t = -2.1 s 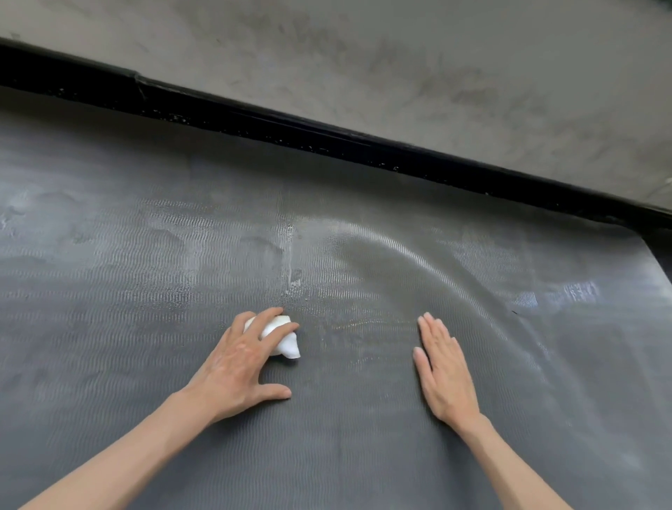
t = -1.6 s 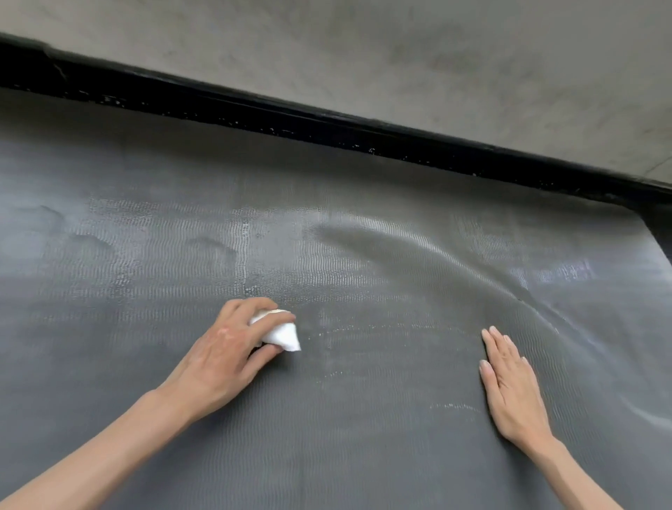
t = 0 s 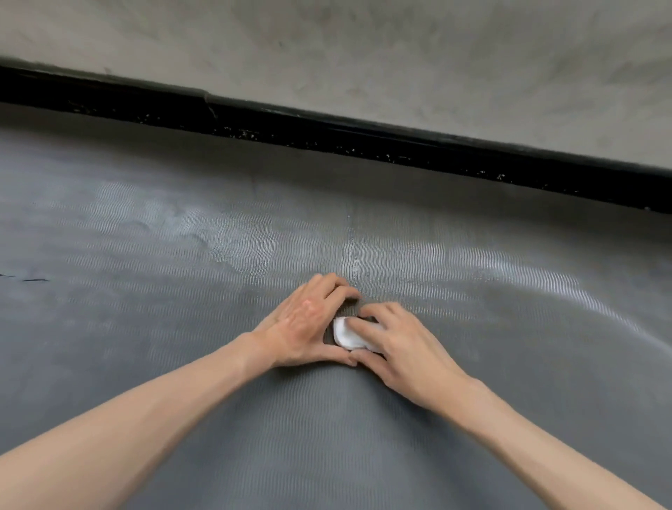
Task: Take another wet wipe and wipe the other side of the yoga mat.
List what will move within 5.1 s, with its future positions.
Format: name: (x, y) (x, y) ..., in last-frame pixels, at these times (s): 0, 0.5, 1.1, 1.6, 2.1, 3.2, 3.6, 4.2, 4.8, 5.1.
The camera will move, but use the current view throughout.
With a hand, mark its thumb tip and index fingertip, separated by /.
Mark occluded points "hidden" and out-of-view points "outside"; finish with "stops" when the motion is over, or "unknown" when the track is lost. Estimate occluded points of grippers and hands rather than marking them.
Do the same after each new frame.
white wet wipe: (352, 333) (385, 222) (377, 200) (347, 190) (343, 198) (334, 266) (327, 302) (302, 362) outside outside
left hand: (365, 357)/(357, 296) (312, 291)/(318, 270) (315, 294)/(320, 270) (314, 294)/(320, 270) (314, 294)/(319, 270) (306, 294)/(315, 274) (302, 294)/(316, 273) (287, 332)/(297, 308) (283, 330)/(292, 310) (278, 346)/(284, 326)
right hand: (352, 349)/(351, 324) (400, 231)/(395, 229) (387, 204)/(384, 205) (356, 190)/(353, 194) (358, 205)/(346, 206) (348, 276)/(337, 275) (342, 311)/(335, 315) (310, 369)/(306, 369) outside outside

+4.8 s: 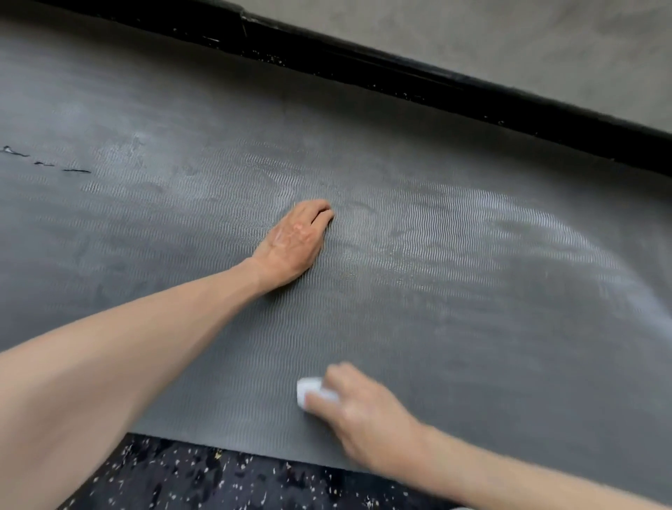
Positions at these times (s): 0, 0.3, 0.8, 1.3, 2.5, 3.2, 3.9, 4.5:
white wet wipe: (313, 393) (317, 393) (335, 449) (387, 329) (493, 321) (491, 333) (497, 338) (480, 337)
gray yoga mat: (278, 242) (278, 242) (278, 242) (278, 242) (278, 242) (328, 264) (342, 275) (335, 272)
left hand: (314, 231)/(321, 214) (313, 239)/(315, 227) (315, 252)/(316, 236) (355, 273)/(357, 257) (523, 470)/(504, 429) (510, 475)/(512, 474) (533, 495)/(532, 482) (508, 490)/(502, 474)
right hand: (334, 415)/(311, 404) (335, 413)/(316, 404) (350, 464)/(332, 465) (400, 343)/(382, 334) (513, 332)/(505, 316) (511, 346)/(507, 333) (511, 346)/(510, 334) (492, 347)/(495, 334)

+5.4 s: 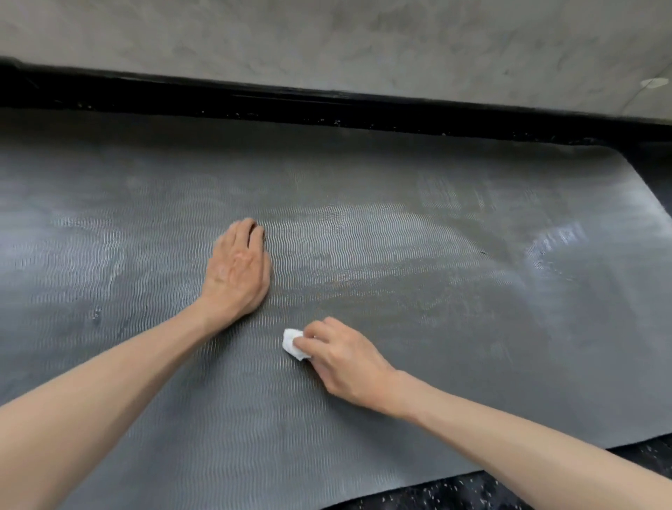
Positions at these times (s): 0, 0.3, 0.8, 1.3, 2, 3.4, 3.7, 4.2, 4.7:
white wet wipe: (295, 343) (296, 263) (289, 256) (280, 184) (276, 167) (283, 242) (279, 228) (283, 305) (286, 307)
left hand: (261, 255)/(255, 235) (262, 254)/(256, 233) (263, 255)/(255, 237) (251, 242)/(246, 229) (250, 242)/(242, 228) (252, 240)/(242, 226) (251, 241)/(241, 225) (250, 295)/(240, 268) (236, 321)/(231, 289)
right hand: (313, 347)/(304, 346) (315, 270)/(306, 267) (313, 265)/(297, 262) (301, 188)/(286, 188) (299, 171)/(282, 172) (305, 242)/(290, 243) (304, 234)/(288, 233) (312, 306)/(294, 311) (319, 314)/(297, 308)

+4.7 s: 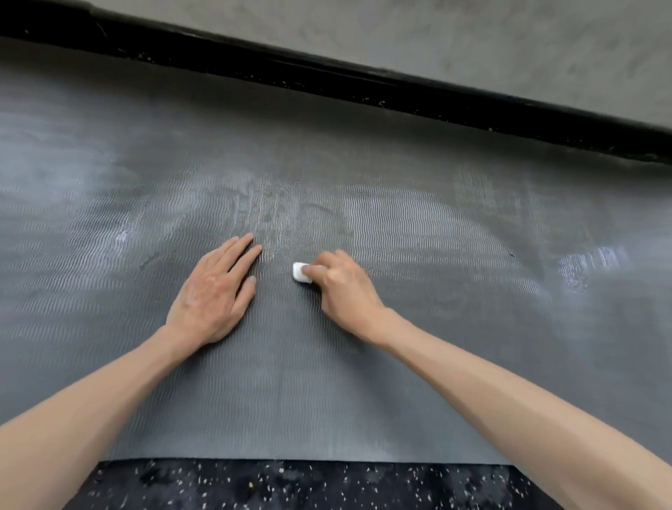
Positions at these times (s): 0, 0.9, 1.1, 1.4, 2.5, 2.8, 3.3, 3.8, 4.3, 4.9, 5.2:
white wet wipe: (302, 272) (290, 387) (297, 423) (313, 436) (360, 312) (350, 312) (350, 249) (354, 207) (352, 184) (361, 111) (367, 123)
left hand: (254, 277)/(254, 248) (254, 276)/(254, 245) (255, 277)/(255, 246) (256, 275)/(254, 245) (257, 275)/(255, 248) (298, 261)/(296, 235) (319, 196)/(314, 171) (317, 169)/(316, 146) stops
right hand: (333, 285)/(312, 276) (320, 392)/(304, 396) (330, 423)/(307, 427) (350, 450)/(318, 447) (387, 318)/(362, 312) (375, 315)/(356, 314) (371, 260)/(356, 254) (372, 216)/(358, 210) (375, 189)/(356, 190) (384, 119)/(362, 109) (394, 131)/(369, 124)

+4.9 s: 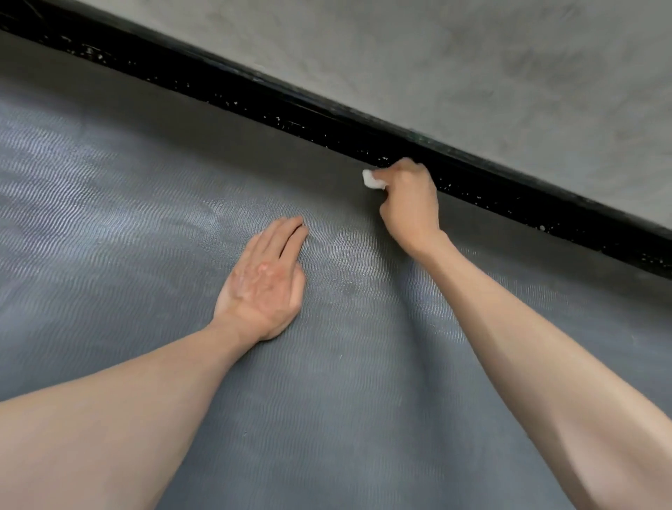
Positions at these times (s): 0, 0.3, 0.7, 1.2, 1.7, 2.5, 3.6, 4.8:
white wet wipe: (374, 179) (378, 197) (396, 211) (387, 273) (371, 323) (356, 431) (361, 414) outside
left hand: (296, 263)/(300, 227) (297, 264)/(300, 229) (296, 263)/(300, 230) (296, 263)/(298, 229) (297, 262)/(298, 228) (296, 263)/(298, 229) (293, 271)/(295, 237) (327, 414)/(337, 374)
right hand: (401, 197)/(376, 174) (411, 217)/(381, 198) (427, 233)/(400, 213) (418, 287)/(394, 272) (401, 338)/(377, 327) (380, 442)/(358, 429) (390, 436)/(368, 419) outside

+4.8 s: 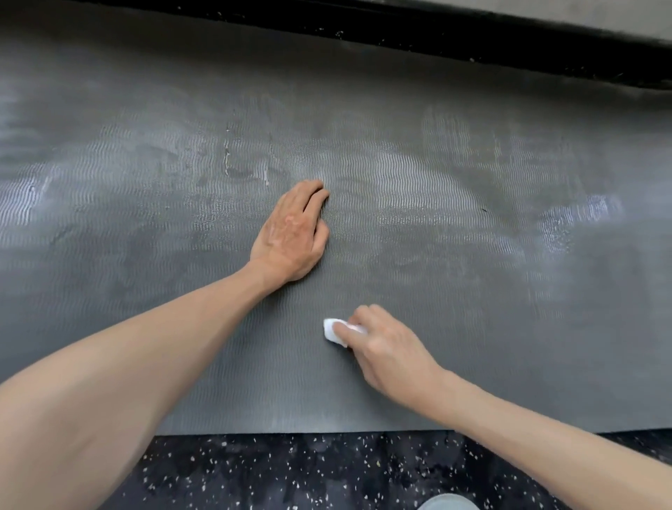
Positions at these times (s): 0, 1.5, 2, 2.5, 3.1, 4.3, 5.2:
white wet wipe: (337, 331) (377, 336) (386, 281) (370, 318) (376, 248) (382, 230) (381, 190)
right hand: (364, 352)/(350, 341) (398, 335)/(378, 330) (407, 285)/(389, 282) (396, 328)/(375, 318) (394, 251)/(381, 249) (396, 247)/(385, 234) (400, 202)/(384, 189)

